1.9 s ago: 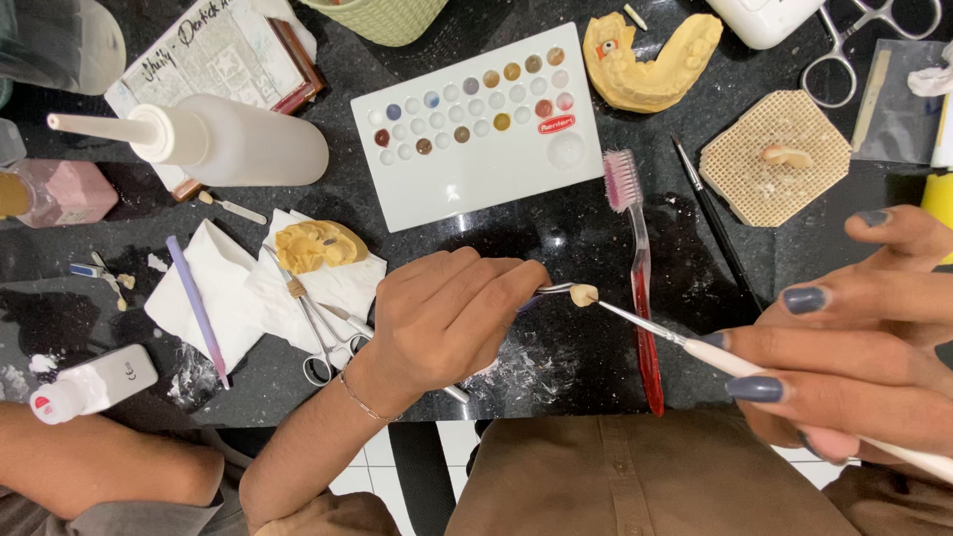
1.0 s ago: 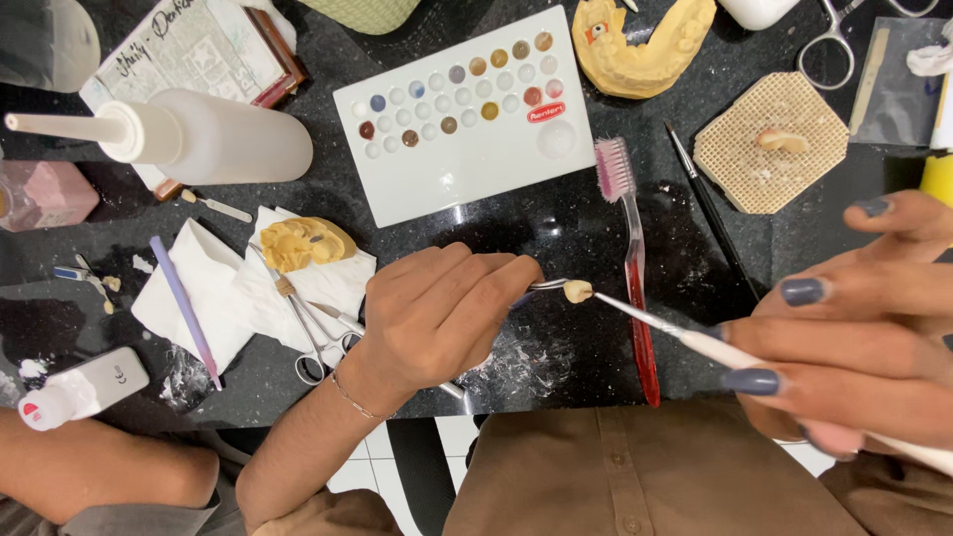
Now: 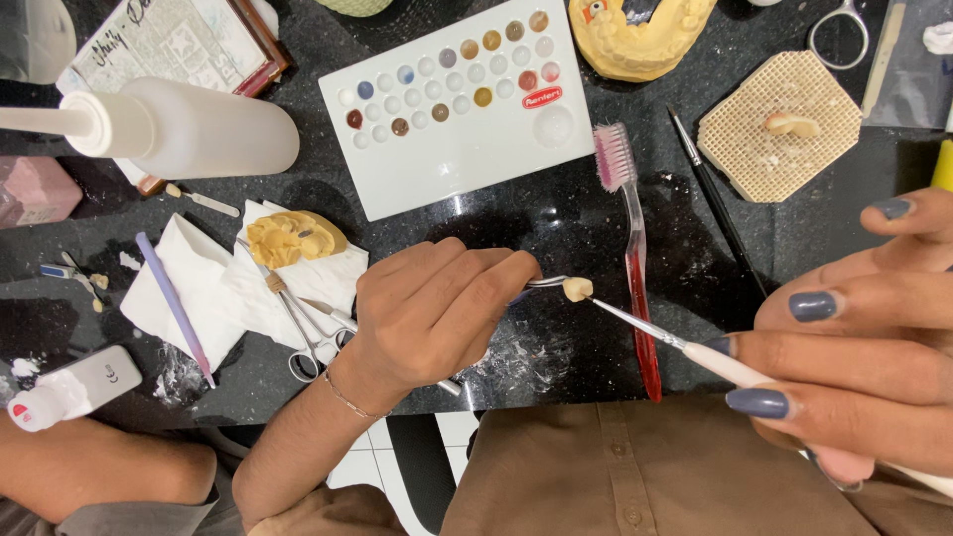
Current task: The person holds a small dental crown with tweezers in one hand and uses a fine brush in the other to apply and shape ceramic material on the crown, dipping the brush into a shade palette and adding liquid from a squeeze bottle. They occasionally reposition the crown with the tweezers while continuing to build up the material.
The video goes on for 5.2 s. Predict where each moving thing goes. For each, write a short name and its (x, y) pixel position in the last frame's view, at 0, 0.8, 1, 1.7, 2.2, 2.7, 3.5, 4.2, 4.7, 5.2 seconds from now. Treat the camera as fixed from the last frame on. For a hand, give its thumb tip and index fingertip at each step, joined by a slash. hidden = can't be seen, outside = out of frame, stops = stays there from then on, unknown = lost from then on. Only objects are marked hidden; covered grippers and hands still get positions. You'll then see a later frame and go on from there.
small ivory dental crown: (578, 289) (578, 288) (579, 289) (542, 230) (551, 227) (552, 226) (548, 229) (548, 236) stops
curved metal tweezers: (542, 281) (542, 282) (542, 283) (507, 237) (515, 233) (515, 233) (511, 234) (512, 241) stops
white-handled fine brush: (774, 389) (768, 397) (773, 386) (751, 226) (751, 220) (754, 218) (752, 329) (750, 341) (747, 350) (746, 349)
left hand: (510, 265)/(521, 254) (513, 263)/(524, 252) (513, 264)/(523, 254) (477, 247)/(492, 216) (481, 239)/(497, 215) (482, 240)/(498, 216) (476, 246)/(495, 214) (472, 250)/(494, 220) stops
right hand: (773, 463)/(741, 386) (795, 445)/(780, 395) (787, 448)/(772, 394) (675, 205)/(674, 181) (673, 196)/(664, 175) (679, 200)/(677, 178) (735, 335)/(754, 347) (779, 385)/(775, 361) (798, 401)/(784, 374) (789, 402)/(780, 371)

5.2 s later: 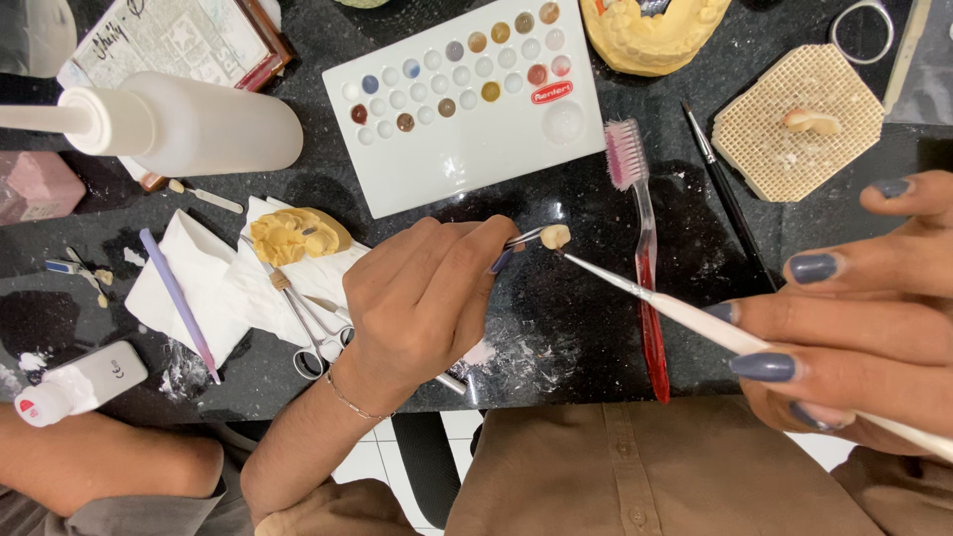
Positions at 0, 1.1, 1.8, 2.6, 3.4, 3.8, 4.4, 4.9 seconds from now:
small ivory dental crown: (555, 237) (557, 236) (559, 235) (558, 236) (557, 237) (557, 236) (555, 234) (523, 207)
curved metal tweezers: (518, 240) (520, 240) (520, 239) (519, 241) (519, 241) (519, 241) (518, 238) (494, 223)
white-handled fine brush: (756, 350) (755, 349) (755, 348) (758, 353) (756, 346) (760, 342) (758, 337) (743, 322)
left hand: (484, 246)/(502, 219) (481, 247)/(502, 219) (480, 249)/(503, 217) (481, 247)/(503, 214) (479, 251)/(501, 219) (478, 252)/(500, 219) (480, 246)/(501, 217) (478, 238)/(505, 239)
right hand: (799, 404)/(791, 372) (809, 411)/(793, 385) (814, 399)/(796, 385) (786, 382)/(763, 363) (778, 389)/(765, 369) (775, 391)/(766, 368) (766, 390)/(765, 365) (761, 381)/(768, 351)

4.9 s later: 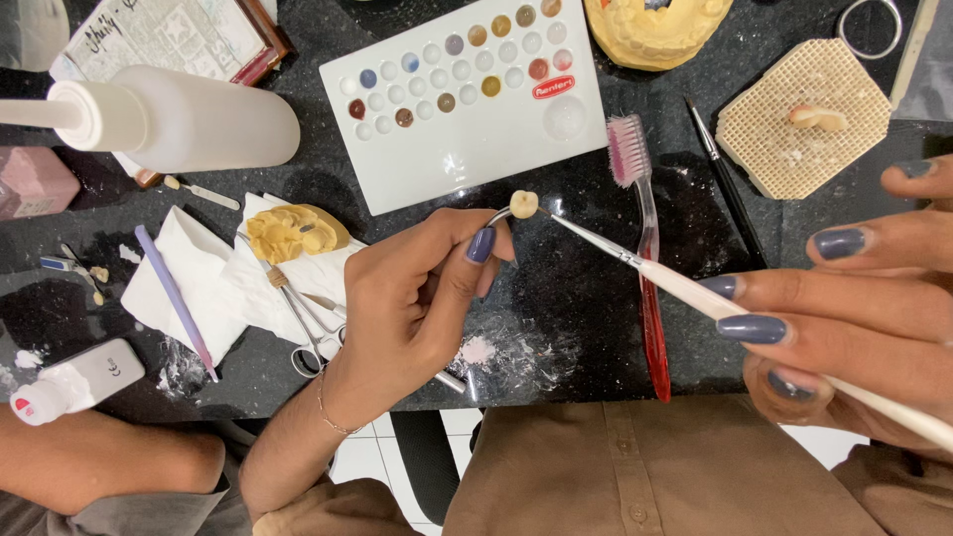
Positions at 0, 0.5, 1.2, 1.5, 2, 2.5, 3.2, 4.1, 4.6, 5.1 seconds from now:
small ivory dental crown: (524, 204) (527, 206) (527, 199) (534, 198) (535, 197) (505, 166) (520, 176) (525, 183) (528, 194) (539, 192)
curved metal tweezers: (494, 220) (496, 221) (501, 218) (505, 217) (507, 218) (480, 291) (485, 293) (479, 297) (462, 309) (477, 300)
white-handled fine brush: (744, 320) (746, 325) (734, 343) (743, 338) (733, 337) (726, 330) (733, 317) (749, 302) (746, 314) (774, 274)
left hand: (478, 235)/(506, 236) (485, 235)/(507, 234) (489, 233)/(516, 238) (492, 234)/(518, 239) (497, 233)/(522, 237) (480, 227)/(515, 246) (493, 231)/(529, 254) (491, 240)/(524, 265) (493, 235)/(522, 276) (498, 238)/(524, 279)
right hand: (762, 379)/(770, 350) (750, 386)/(750, 357) (740, 382)/(739, 357) (741, 360)/(747, 352) (706, 357)/(711, 341) (739, 363)/(723, 339) (753, 376)/(722, 330) (782, 371)/(762, 333) (756, 381)/(742, 350) (754, 331)/(789, 309)

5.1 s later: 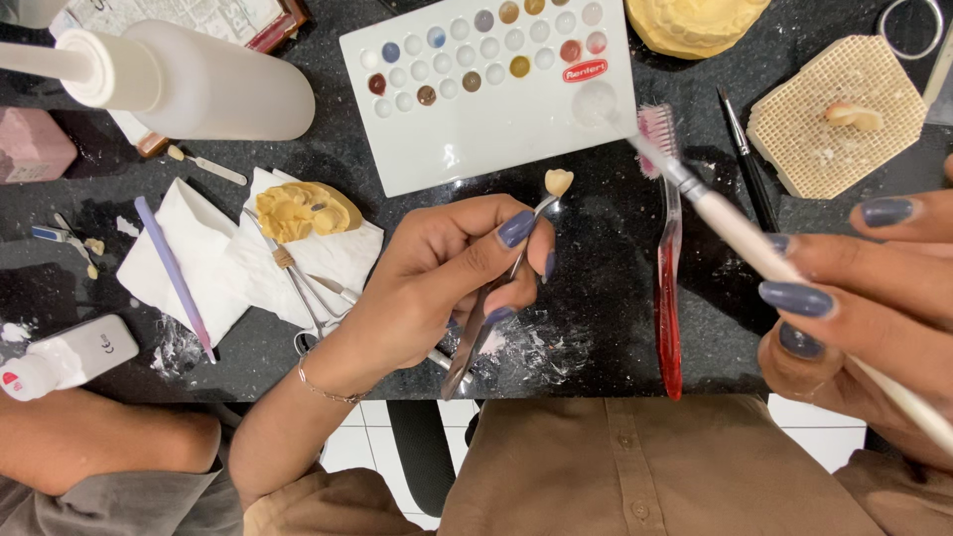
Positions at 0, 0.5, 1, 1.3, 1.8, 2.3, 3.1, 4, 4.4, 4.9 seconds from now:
small ivory dental crown: (558, 182) (556, 203) (406, 359) (438, 322) (460, 296) (478, 274) (554, 243) (540, 276) (548, 268) (549, 273)
curved metal tweezers: (488, 290) (493, 302) (425, 225) (439, 120) (551, 185) (251, 227) (417, 164) (429, 170) (432, 174) (438, 173)
white-handled fine brush: (786, 277) (811, 250) (869, 208) outside (927, 205) (872, 211) (759, 201) (798, 146) (793, 152) (799, 291)
left hand: (513, 227)/(538, 271) (516, 242)/(557, 248) (410, 244)/(437, 206) (407, 232)/(430, 190) (471, 249)/(416, 173) (419, 263)/(295, 96) (458, 180)/(438, 83) (451, 174)/(463, 133) (455, 177)/(460, 113) (457, 171)/(471, 110)
right hand: (762, 334)/(800, 313) (744, 283)/(781, 270) (801, 271)/(838, 247) (907, 266)/(911, 213) (911, 284)/(903, 249) (793, 236)/(803, 220) (690, 170)/(672, 154) (690, 136)/(756, 103) (691, 144)/(729, 126) (771, 326)/(789, 297)

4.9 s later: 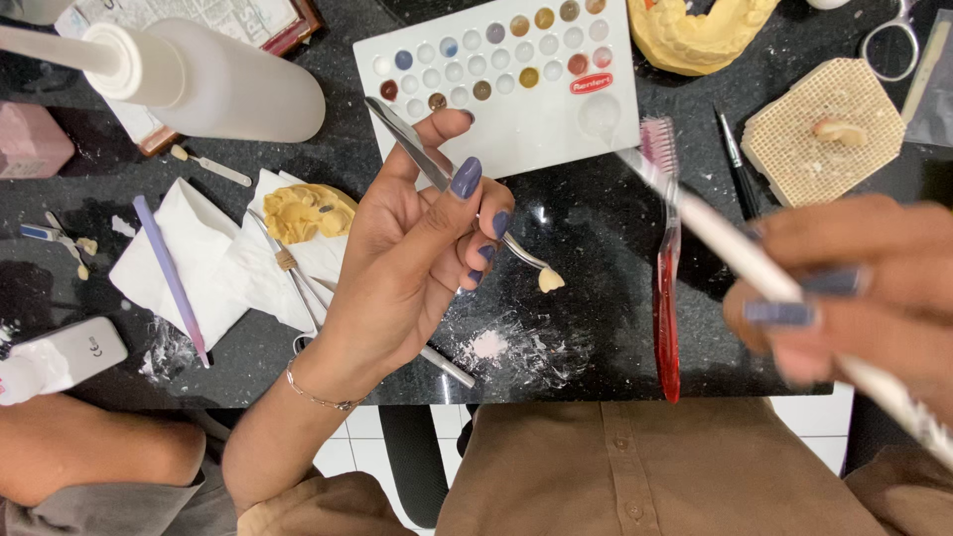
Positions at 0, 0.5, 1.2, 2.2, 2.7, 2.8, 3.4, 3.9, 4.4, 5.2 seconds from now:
curved metal tweezers: (442, 179) (431, 173) (433, 172) (434, 171) (435, 171) (437, 172) (434, 169) (429, 170) (425, 175) (421, 179)
white-handled fine brush: (789, 298) (764, 385) (752, 386) (752, 392) (752, 398) (752, 387) (741, 390) (748, 381) (741, 368) (763, 392)
left hand: (462, 177)/(475, 119) (496, 203)/(473, 150) (500, 204)/(475, 169) (500, 204)/(471, 171) (506, 209)/(473, 177) (507, 211)/(474, 179) (507, 211)/(473, 179) (494, 203)/(477, 177) (487, 204)/(474, 176) (481, 197)/(472, 144)
right hand: (763, 331)/(779, 303) (872, 511)/(772, 383) (811, 479)/(757, 388) (810, 492)/(758, 406) (809, 482)/(750, 397) (802, 480)/(749, 396) (783, 480)/(755, 405) (785, 447)/(749, 384) (788, 456)/(747, 383) (861, 465)/(775, 384)

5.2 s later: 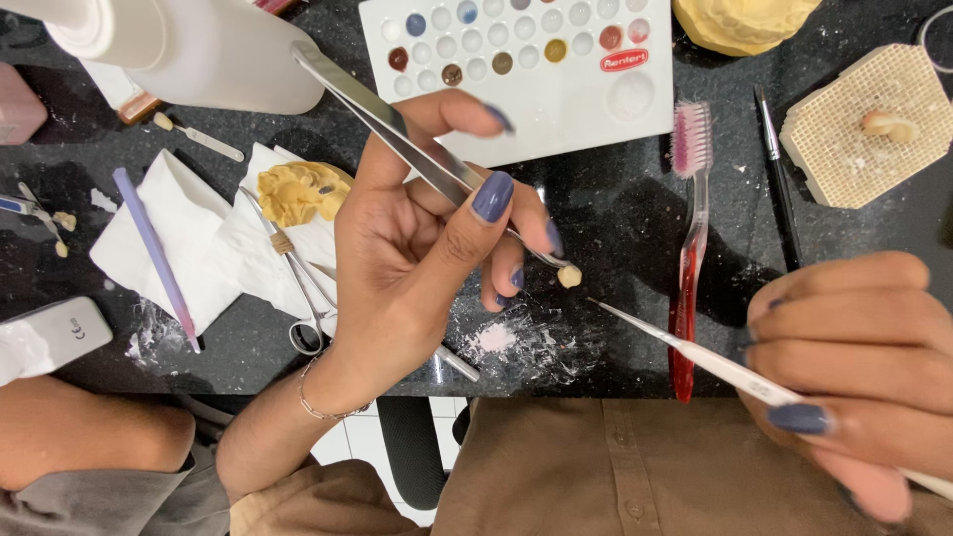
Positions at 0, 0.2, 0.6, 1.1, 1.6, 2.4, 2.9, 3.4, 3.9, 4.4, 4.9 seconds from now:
small ivory dental crown: (569, 275) (566, 232) (569, 236) (570, 242) (571, 244) (555, 285) (556, 283) (555, 287) (555, 290) (558, 309) (561, 317)
curved metal tweezers: (432, 161) (413, 134) (414, 134) (412, 136) (417, 136) (385, 174) (388, 174) (384, 171) (387, 171) (393, 195) (396, 215)
white-handled fine brush: (777, 396) (788, 314) (771, 340) (767, 351) (761, 369) (761, 398) (750, 401) (756, 418) (758, 417) (763, 410) (759, 435)
left hand: (496, 183)/(488, 124) (454, 166)/(451, 42) (445, 172)/(479, 66) (443, 176)/(484, 88) (451, 164)/(484, 75) (373, 195)/(413, 89) (396, 207)/(424, 94) (382, 199)/(423, 90) (386, 193)/(427, 78) (390, 225)/(466, 71) (400, 244)/(500, 105)
right hand: (879, 477)/(789, 388) (902, 444)/(819, 346) (752, 389)/(754, 339) (777, 398)/(779, 357) (749, 408)/(757, 375) (793, 523)/(749, 420) (733, 492)/(738, 415) (789, 471)/(781, 423) (780, 432)/(786, 411) (788, 442)/(790, 420) (785, 453)/(781, 427)

